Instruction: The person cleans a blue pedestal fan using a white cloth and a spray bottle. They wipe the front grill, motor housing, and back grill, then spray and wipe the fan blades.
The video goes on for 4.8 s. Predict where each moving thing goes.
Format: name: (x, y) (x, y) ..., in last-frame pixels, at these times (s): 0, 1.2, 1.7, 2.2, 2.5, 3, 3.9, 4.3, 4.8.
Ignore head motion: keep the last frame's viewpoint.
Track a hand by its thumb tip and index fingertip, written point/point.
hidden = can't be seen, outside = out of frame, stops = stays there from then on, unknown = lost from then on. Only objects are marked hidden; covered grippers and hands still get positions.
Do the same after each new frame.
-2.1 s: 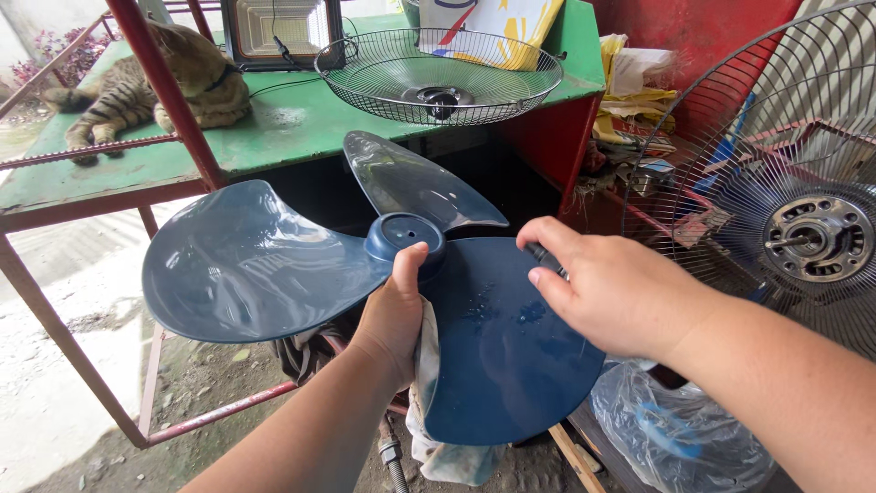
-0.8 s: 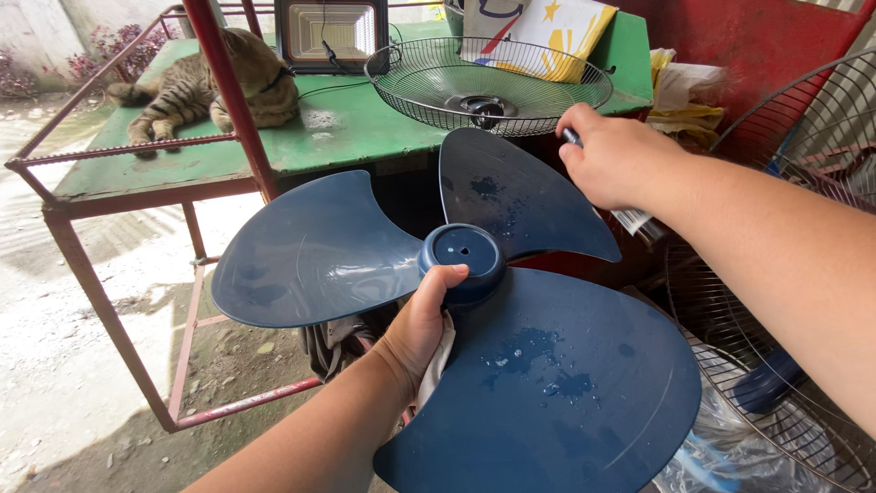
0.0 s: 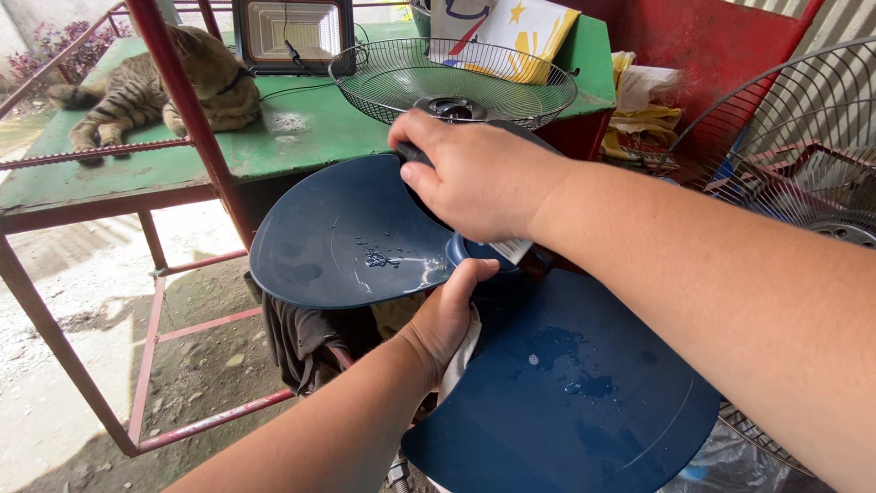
blue three-blade fan propeller: (476, 255) (472, 255) (496, 251) (462, 237) (456, 239) (420, 241) (362, 255) (360, 266) (360, 255)
brown spray bottle: (504, 244) (525, 261) (533, 240) (669, 361) (750, 339) (762, 343) (477, 114) (437, 101) (429, 112)
white cloth: (460, 356) (455, 355) (458, 358) (439, 348) (457, 470) (458, 468) (361, 360) (360, 372) (362, 359)
left hand: (492, 261)/(538, 288) (486, 259)/(528, 294) (496, 264)/(535, 298) (466, 249)/(511, 282) (461, 247)/(504, 275) (428, 248)/(473, 264) (368, 265)/(414, 281) (368, 276)/(416, 300) (366, 264)/(412, 279)
right hand: (408, 171)/(401, 144) (427, 186)/(423, 162) (452, 169)/(447, 137) (560, 323)/(545, 293) (618, 280)/(604, 250) (610, 272)/(598, 236) (463, 99)/(472, 87) (430, 89)/(445, 77) (418, 101)/(434, 58)

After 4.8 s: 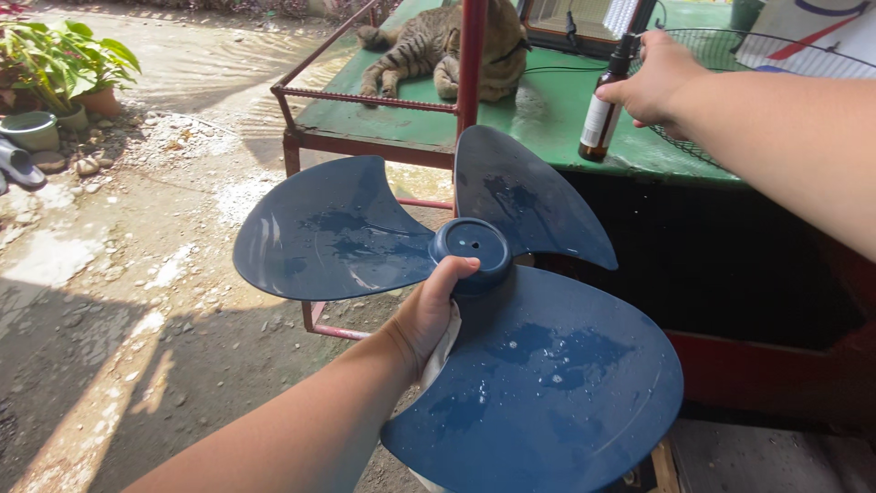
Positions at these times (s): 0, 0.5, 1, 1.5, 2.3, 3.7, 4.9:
blue three-blade fan propeller: (472, 249) (458, 209) (512, 184) (591, 211) (725, 308) (828, 319) (795, 353)
brown spray bottle: (602, 112) (568, 112) stops
white cloth: (441, 349) (429, 449) (516, 435) outside outside (864, 485) outside
left hand: (473, 261)/(518, 289) (461, 225)/(506, 254) (521, 186)/(575, 217) (607, 223)/(627, 242) (740, 322)/(758, 340) (860, 283)/outside (804, 330)/(866, 463)
right hand: (599, 95)/(637, 46) (653, 136)/(641, 141) (580, 332)/(546, 345) (674, 422)/(630, 420) outside (676, 430)/(741, 414) (655, 452)/(702, 426)

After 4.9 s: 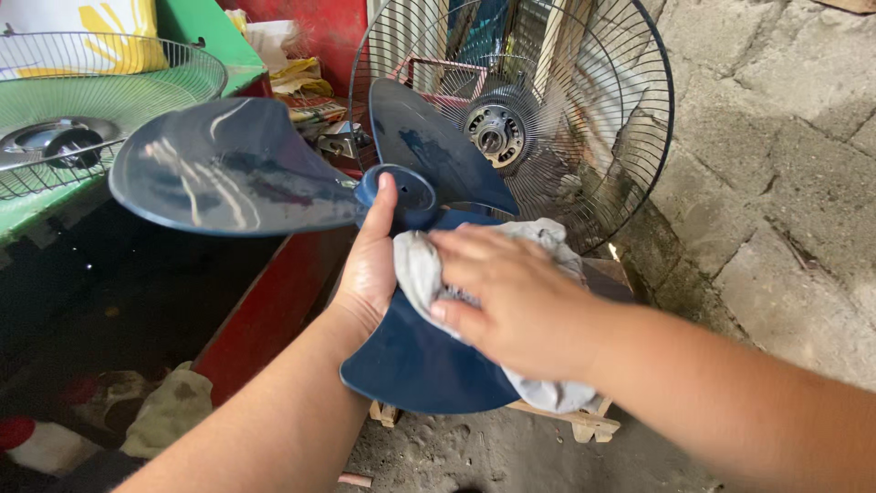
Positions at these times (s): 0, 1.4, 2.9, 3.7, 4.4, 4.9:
blue three-blade fan propeller: (398, 193) (307, 212) (336, 212) (353, 209) (401, 206) (372, 187)
white cloth: (486, 281) (511, 273) (448, 343) (482, 302) (495, 271) (536, 273)
left hand: (388, 178)/(463, 207) (291, 200)/(354, 218) (283, 202)/(338, 194) (308, 217)/(357, 200) (362, 214)/(405, 203) (320, 193)/(372, 174)
right hand: (436, 310)/(426, 271) (471, 209)/(458, 175) (362, 273)/(350, 257) (395, 229)/(372, 218) (424, 186)/(398, 175) (463, 206)/(457, 181)

